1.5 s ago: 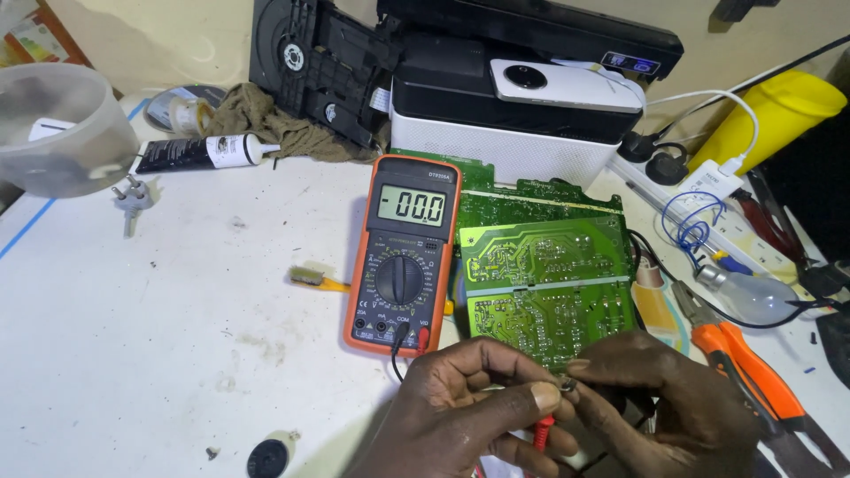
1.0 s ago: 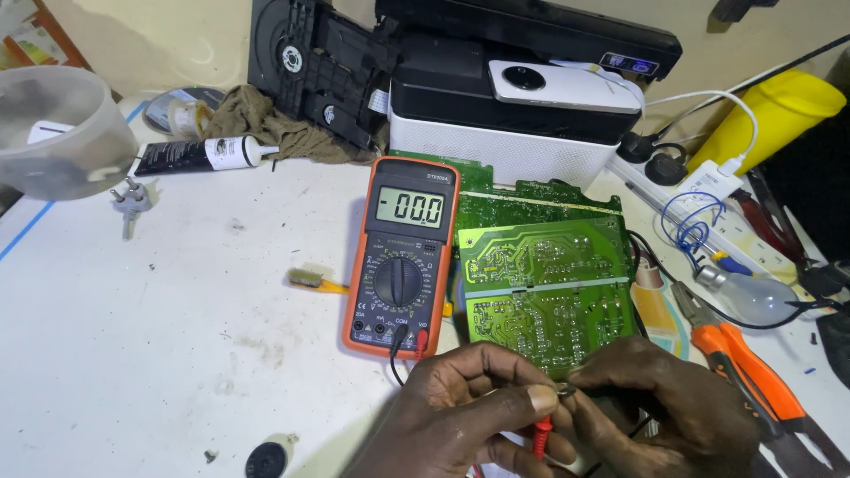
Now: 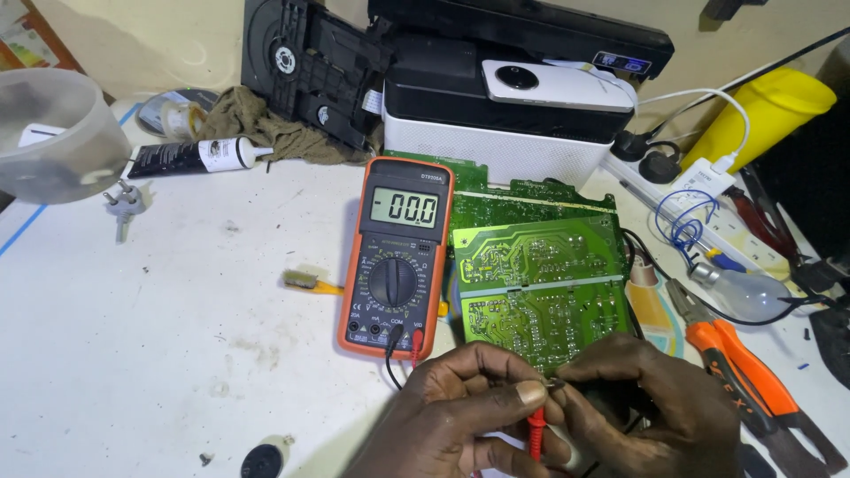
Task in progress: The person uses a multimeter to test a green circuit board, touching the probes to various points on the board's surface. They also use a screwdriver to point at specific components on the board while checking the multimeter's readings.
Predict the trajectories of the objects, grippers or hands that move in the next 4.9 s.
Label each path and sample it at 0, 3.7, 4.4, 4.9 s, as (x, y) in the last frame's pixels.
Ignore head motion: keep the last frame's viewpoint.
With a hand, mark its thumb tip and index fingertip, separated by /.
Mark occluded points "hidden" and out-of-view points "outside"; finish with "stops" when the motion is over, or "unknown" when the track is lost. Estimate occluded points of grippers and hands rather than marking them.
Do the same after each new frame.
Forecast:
right hand: (559, 389)/(563, 368) (372, 291)/(426, 278) (391, 271)/(422, 262) (448, 270)/(445, 248)

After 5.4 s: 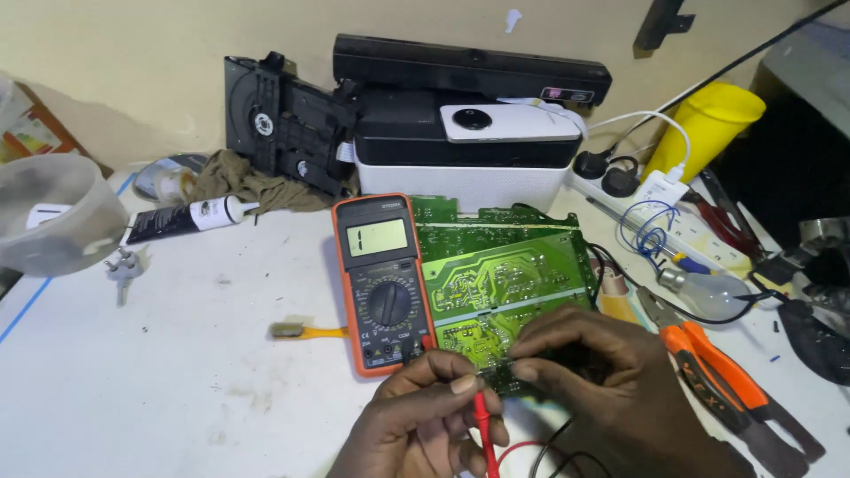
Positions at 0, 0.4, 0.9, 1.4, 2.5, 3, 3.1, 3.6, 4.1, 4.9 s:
red multimeter probe: (483, 425) (492, 430) (498, 438) (498, 438) (497, 439) (498, 439) (498, 439) (496, 437) (500, 439) (502, 443)
black multimeter probe: (568, 361) (563, 374) (556, 382) (555, 383) (556, 384) (557, 384) (556, 384) (554, 378) (554, 383) (556, 387)
small black electronic component: hidden (498, 380) (501, 390) (502, 390) (502, 391) (503, 392) (503, 392) (499, 388) (503, 393) (506, 397)
left hand: (474, 385)/(473, 383) (484, 393)/(483, 388) (488, 404)/(491, 396) (489, 406)/(491, 398) (490, 404)/(490, 396) (491, 404)/(491, 396) (492, 403)/(491, 397) (488, 399)/(488, 397) (489, 401)/(490, 397) (493, 408)/(494, 399)
right hand: (519, 368)/(516, 353) (508, 388)/(511, 372) (505, 395)/(514, 385) (504, 399)/(516, 389) (505, 400)/(516, 390) (505, 400)/(516, 392) (505, 400)/(516, 391) (506, 396)/(513, 380) (508, 399)/(517, 386) (507, 403)/(519, 390)

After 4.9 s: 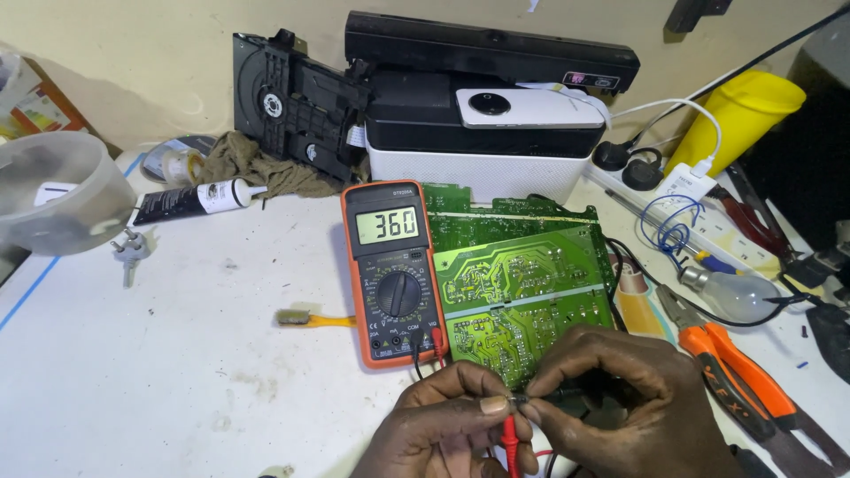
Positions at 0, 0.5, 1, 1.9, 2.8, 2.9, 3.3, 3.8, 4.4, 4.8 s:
red multimeter probe: (511, 445) (511, 446) (512, 445) (463, 420) (451, 410) (452, 408) (467, 393) (469, 411) hidden hidden
black multimeter probe: (574, 392) (574, 392) (574, 391) (572, 390) (498, 425) (509, 420) (575, 352) (551, 365) (561, 391) (560, 400)
small black electronic component: (518, 398) (518, 400) (519, 401) hidden (456, 333) (457, 333) (519, 347) (488, 360) (487, 369) (487, 372)
left hand: (503, 408)/(503, 399) (502, 410)/(503, 403) (503, 409)/(502, 402) (465, 371)/(472, 361) (452, 352)/(456, 335) (452, 352)/(457, 335) (473, 369)/(465, 342) (484, 375)/(486, 357) (484, 380)/(484, 370) (478, 385)/(482, 382)
right hand: (520, 406)/(533, 393) (519, 409)/(534, 399) (521, 410)/(535, 396) (529, 409)/(525, 397) (475, 428)/(472, 405) (483, 424)/(482, 402) (532, 359)/(517, 333) (513, 372)/(503, 360) (526, 389)/(500, 364) (504, 383)/(492, 349)

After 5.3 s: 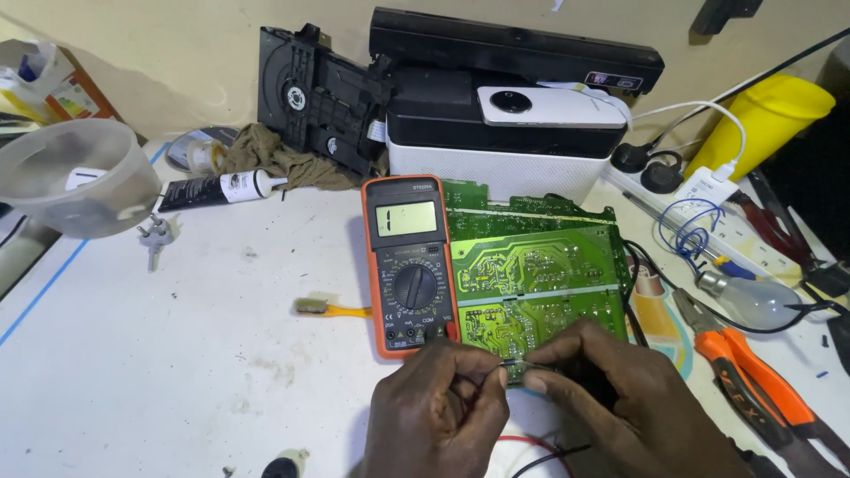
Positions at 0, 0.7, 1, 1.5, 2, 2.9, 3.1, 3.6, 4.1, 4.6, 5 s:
green and tan circuit board: (538, 296) (538, 296) (538, 296) (538, 296) (538, 296) (552, 308) (549, 305) (570, 267) (448, 250) (448, 297) (512, 330)
red multimeter probe: hidden (473, 413) (475, 414) (478, 416) (477, 440) outside outside outside outside outside outside
black multimeter probe: (580, 374) (577, 384) (579, 387) (576, 389) (634, 427) hidden hidden (696, 447) (647, 446) (550, 454) (572, 458)
small black electronic component: (513, 364) (514, 376) (515, 378) (518, 380) (563, 416) hidden hidden hidden hidden hidden hidden
left hand: (498, 376)/(494, 378) (502, 386)/(502, 381) (501, 388)/(500, 383) (503, 389)/(502, 390) (498, 440)/(508, 415) (542, 390)/(565, 295) (551, 416)/(590, 237) (593, 384)/(534, 156) (521, 326)/(418, 147) (430, 324)/(489, 238) (545, 424)/(548, 295)
right hand: (538, 384)/(532, 366) (533, 392)/(545, 384) (533, 392)/(548, 389) (530, 401)/(534, 382) (572, 424)/(574, 426) outside/(560, 459) outside/(577, 467) (690, 364)/(684, 355) (685, 336)/(676, 314) (556, 459)/(521, 417) outside/(539, 435)

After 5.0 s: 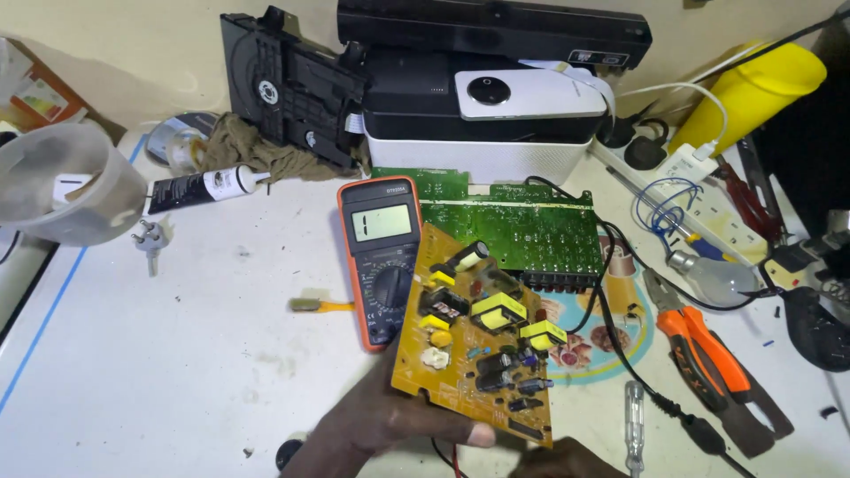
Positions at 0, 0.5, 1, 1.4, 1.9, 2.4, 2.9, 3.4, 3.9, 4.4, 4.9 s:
green and tan circuit board: (475, 335) (475, 350) (479, 347) (483, 346) (483, 329) (538, 362) (519, 352) (522, 309) (518, 303) (510, 299) (516, 301)
red multimeter probe: (503, 454) (577, 456) (569, 447) (569, 452) (542, 424) (575, 397) (608, 370) (619, 346) (617, 348) (611, 335) (588, 452)
black multimeter probe: (529, 432) (553, 439) (580, 447) (578, 445) (550, 412) (657, 416) (622, 362) (628, 340) (625, 343) (636, 342) (646, 412)
left hand: (487, 439)/(504, 311) (483, 430)/(486, 387) (475, 398)/(458, 355) (471, 397)/(431, 380) (483, 394)/(469, 344) (561, 460)/(533, 383) (491, 419)/(456, 355) (472, 374)/(443, 328) (466, 379)/(444, 330) (455, 377)/(438, 326) (526, 449)/(527, 431)
right hand: (504, 442)/(512, 398) (623, 434)/(600, 427) (526, 416)/(524, 389) (509, 407)/(511, 386) (497, 393)/(497, 392) (569, 373)/(562, 325) (556, 365)/(618, 304) (551, 338)/(595, 295) (563, 336)/(593, 288) (592, 319)/(596, 286) (589, 394)/(559, 364)

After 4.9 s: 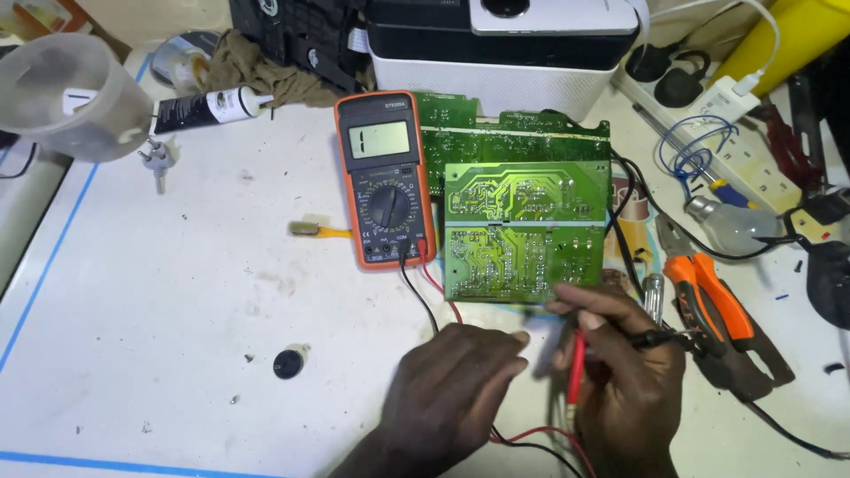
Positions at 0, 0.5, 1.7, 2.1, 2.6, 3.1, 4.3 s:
green and tan circuit board: (525, 232) (525, 232) (525, 232) (521, 229) (422, 263) (422, 275) (558, 232)
red multimeter probe: (576, 368) (487, 318) (424, 294) (446, 264) (423, 328) (400, 391) hidden
black multimeter probe: (643, 340) (632, 331) (627, 328) (619, 272) (420, 348) (573, 310) (664, 305)
left hand: (514, 363)/(517, 347) (476, 354)/(497, 338) (426, 303)/(447, 270) (445, 268)/(463, 237) (385, 237)/(428, 216) (413, 260)/(437, 250) (532, 309)/(533, 270)
right hand: (586, 320)/(559, 292) (597, 307)/(558, 289) (589, 299)/(584, 284) (573, 264)/(599, 234) (381, 390)/(390, 356) (544, 301)/(545, 274) (611, 281)/(631, 279)

